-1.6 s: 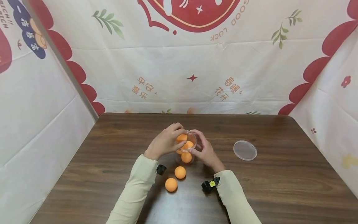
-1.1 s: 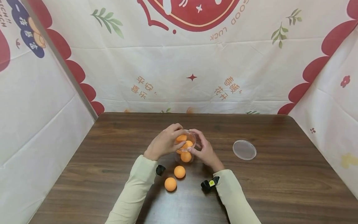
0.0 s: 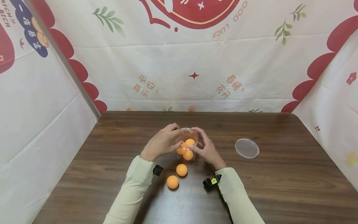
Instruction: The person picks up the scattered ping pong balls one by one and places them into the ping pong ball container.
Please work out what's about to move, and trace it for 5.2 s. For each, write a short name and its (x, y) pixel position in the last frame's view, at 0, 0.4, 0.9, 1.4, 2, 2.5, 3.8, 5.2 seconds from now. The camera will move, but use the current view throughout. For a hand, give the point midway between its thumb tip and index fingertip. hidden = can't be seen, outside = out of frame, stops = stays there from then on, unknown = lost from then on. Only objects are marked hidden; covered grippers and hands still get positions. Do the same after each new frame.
orange ping pong ball: (173, 182) (173, 182) (173, 182) (173, 182) (170, 184) (168, 177) (180, 136) (183, 138)
left hand: (187, 139) (180, 146) (182, 166) (183, 182) (179, 187) (178, 179) (190, 138) (189, 139)

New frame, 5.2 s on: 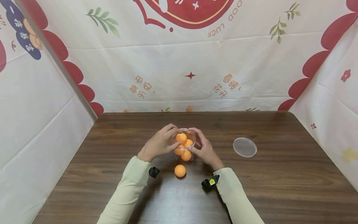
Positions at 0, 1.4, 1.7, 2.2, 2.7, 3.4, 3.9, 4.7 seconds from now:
orange ping pong ball: (180, 170) (180, 170) (180, 170) (182, 172) (182, 174) (178, 166) (177, 155) (178, 141)
left hand: (186, 139) (184, 157) (189, 166) (193, 175) (191, 176) (187, 168) (186, 157) (188, 140)

